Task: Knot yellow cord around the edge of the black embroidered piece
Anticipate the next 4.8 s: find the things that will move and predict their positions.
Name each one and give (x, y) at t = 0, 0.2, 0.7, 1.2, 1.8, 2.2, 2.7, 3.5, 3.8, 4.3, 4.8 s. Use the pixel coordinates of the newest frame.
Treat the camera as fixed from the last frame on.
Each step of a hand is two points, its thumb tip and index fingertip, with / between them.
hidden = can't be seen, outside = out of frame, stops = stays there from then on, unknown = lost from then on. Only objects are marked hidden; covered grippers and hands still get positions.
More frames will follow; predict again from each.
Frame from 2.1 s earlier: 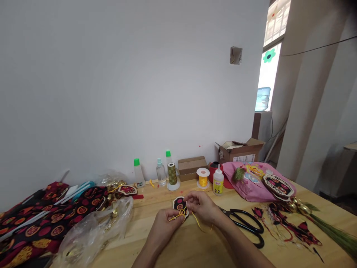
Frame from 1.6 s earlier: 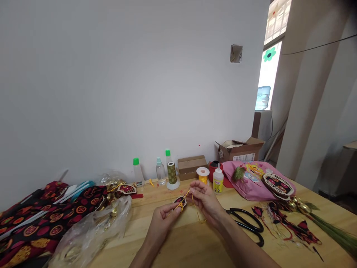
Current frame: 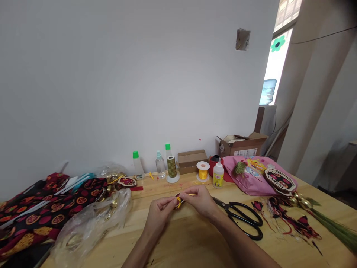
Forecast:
left hand: (179, 200)/(182, 196) (180, 201)/(184, 198) (179, 199)/(182, 193) (181, 201)/(184, 196) (178, 199)/(181, 195) (179, 199)/(182, 198) (179, 200)/(180, 198) (181, 201)/(182, 199) (180, 202)/(181, 202) (181, 202)/(179, 204) (179, 203)/(181, 201)

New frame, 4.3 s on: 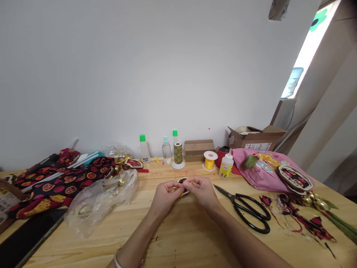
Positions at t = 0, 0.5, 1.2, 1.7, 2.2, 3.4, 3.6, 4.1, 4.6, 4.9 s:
right hand: (184, 182)/(183, 184) (187, 180)/(187, 183) (187, 179)/(187, 181) (187, 179)/(186, 181) (186, 181)/(185, 183) (192, 182)/(189, 188) (188, 188)/(180, 186) (183, 192)/(177, 186) (186, 188)/(182, 186) (186, 187)/(183, 187)

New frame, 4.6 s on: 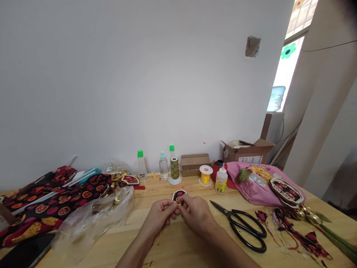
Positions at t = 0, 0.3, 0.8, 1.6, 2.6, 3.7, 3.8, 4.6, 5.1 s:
yellow cord: (179, 205) (178, 204) (178, 203) (177, 201) (181, 205) (184, 210) (184, 210) (184, 205) (184, 208)
left hand: (179, 203)/(180, 209) (179, 203)/(181, 204) (178, 203)/(180, 200) (177, 202)/(177, 199) (180, 205)/(177, 201) (183, 212)/(184, 213) (184, 211)/(185, 213) (183, 207)/(187, 201) (184, 206)/(187, 208)
right hand: (183, 205)/(178, 203) (182, 204)/(180, 204) (182, 204)/(179, 204) (182, 205)/(177, 205) (182, 200)/(183, 202) (190, 203)/(187, 202) (191, 201)/(188, 200) (187, 200)/(184, 201) (185, 205)/(183, 205)

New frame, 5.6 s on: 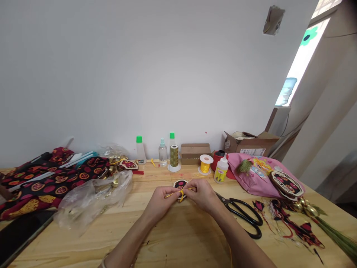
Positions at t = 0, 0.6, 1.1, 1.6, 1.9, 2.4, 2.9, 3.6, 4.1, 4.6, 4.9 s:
left hand: (182, 192)/(185, 192) (181, 190)/(184, 186) (181, 190)/(184, 186) (181, 189)/(184, 186) (182, 188)/(185, 185) (180, 190)/(183, 187) (181, 189)/(184, 186) (181, 188)/(184, 185) (180, 188)/(181, 183) (180, 188)/(182, 186) (179, 188)/(179, 186)
right hand: (185, 189)/(182, 191) (186, 184)/(181, 185) (185, 183)/(181, 186) (182, 185)/(179, 187) (184, 181)/(182, 184) (181, 187)/(178, 187) (181, 182)/(179, 184) (183, 181)/(181, 182) (180, 184)/(179, 185) (181, 183)/(180, 185) (180, 184)/(177, 183)

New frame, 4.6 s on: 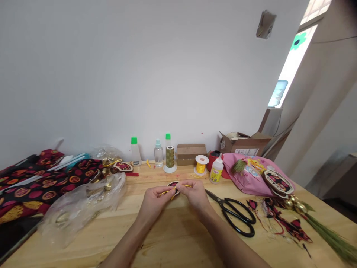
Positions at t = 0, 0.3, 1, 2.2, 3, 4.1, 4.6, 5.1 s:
black embroidered piece: (174, 187) (173, 185) (174, 188) (172, 193) stops
yellow cord: (175, 192) (171, 191) (174, 191) (174, 198) (173, 196) (175, 199) stops
left hand: (175, 190)/(176, 188) (174, 190)/(174, 188) (175, 192)/(177, 188) (174, 195)/(178, 192) (174, 194)/(177, 191) (176, 199)/(179, 195) (176, 197)/(179, 199) (176, 197)/(179, 199)

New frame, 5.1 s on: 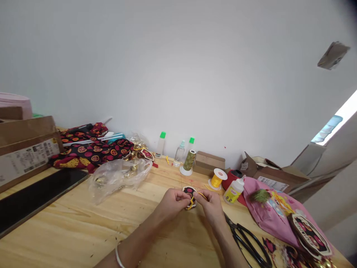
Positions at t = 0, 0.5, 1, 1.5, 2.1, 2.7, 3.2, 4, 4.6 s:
black embroidered piece: (190, 196) (191, 194) (191, 195) (190, 194) (189, 193) (188, 189) (188, 186) stops
yellow cord: (192, 200) (193, 200) (193, 201) (193, 201) (190, 200) (188, 196) (188, 195) stops
left hand: (194, 199)/(195, 203) (193, 198)/(196, 203) (193, 199)/(196, 200) (193, 198)/(196, 205) (189, 197)/(191, 202) (188, 193)/(188, 202) (189, 195)/(191, 197) (189, 192)/(188, 192) (187, 191)/(186, 191)
right hand: (194, 192)/(194, 198) (197, 191)/(196, 198) (195, 192)/(194, 199) (195, 191)/(194, 199) (193, 197)/(185, 193) (189, 199)/(182, 196) (192, 197)/(185, 195) stops

